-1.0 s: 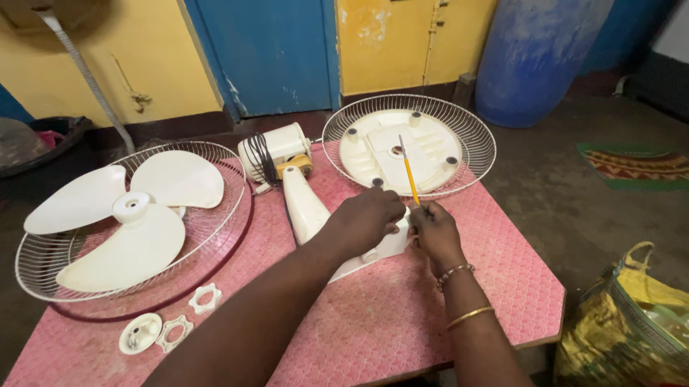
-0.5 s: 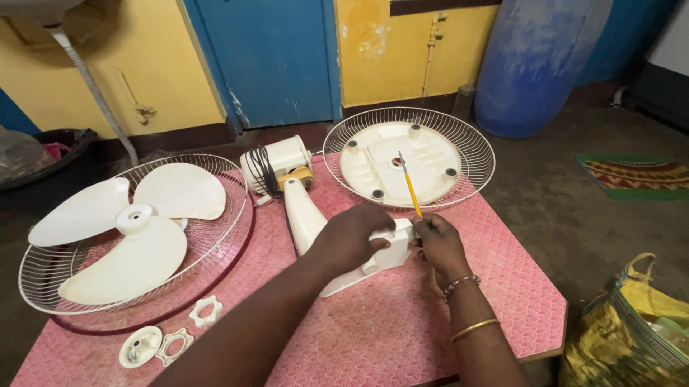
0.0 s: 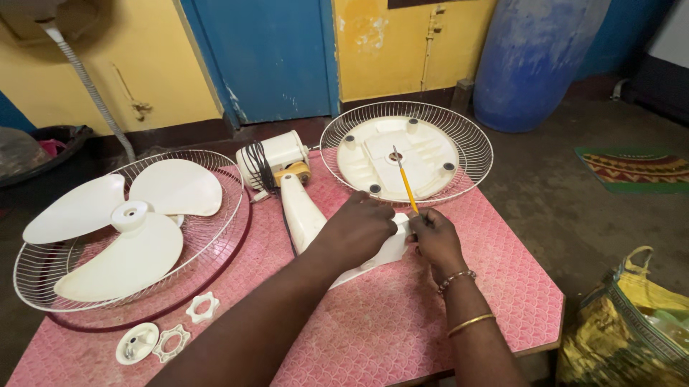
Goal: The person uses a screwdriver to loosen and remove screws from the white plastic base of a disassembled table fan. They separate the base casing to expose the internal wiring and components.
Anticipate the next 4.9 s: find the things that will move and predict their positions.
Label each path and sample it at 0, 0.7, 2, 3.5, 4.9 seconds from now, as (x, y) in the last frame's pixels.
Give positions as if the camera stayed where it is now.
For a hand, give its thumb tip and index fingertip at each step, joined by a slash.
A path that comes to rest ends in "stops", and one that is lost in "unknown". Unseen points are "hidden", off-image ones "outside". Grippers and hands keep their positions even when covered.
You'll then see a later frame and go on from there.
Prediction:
yellow screwdriver with green handle: (408, 188) (412, 196) (411, 196) (408, 224) (414, 225)
white plastic base cover plate: (375, 258) (375, 258) (375, 258) (358, 257) (368, 280)
left hand: (380, 231)/(386, 235) (248, 281)/(250, 274) (122, 347)/(123, 330) (360, 226)/(361, 226) (360, 225)/(361, 224)
right hand: (411, 217)/(407, 220) (415, 220)/(412, 220) (413, 220)/(411, 222) (360, 249)/(398, 241) (401, 267)/(413, 260)

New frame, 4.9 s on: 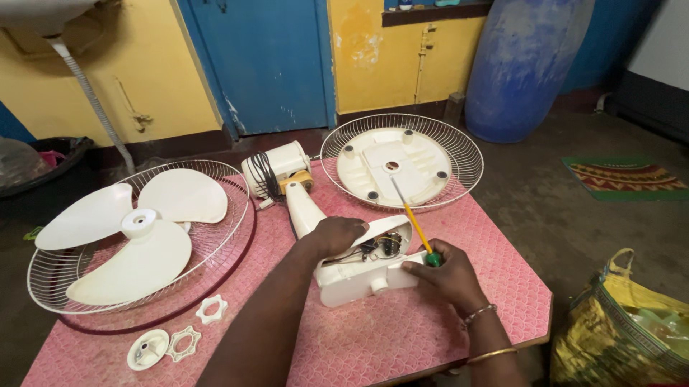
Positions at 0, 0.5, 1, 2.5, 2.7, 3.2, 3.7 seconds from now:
yellow screwdriver with green handle: (417, 227) (509, 208) (459, 231) (482, 238) (462, 246) (456, 238) (465, 255)
white plastic base cover plate: (374, 279) (430, 250) (405, 266) (465, 243) stops
right hand: (405, 266)/(416, 260) (469, 247)/(484, 245) (453, 283)/(449, 260) (471, 277)/(485, 267) (463, 275)/(474, 273) (467, 271)/(466, 249) (407, 259)/(406, 250)

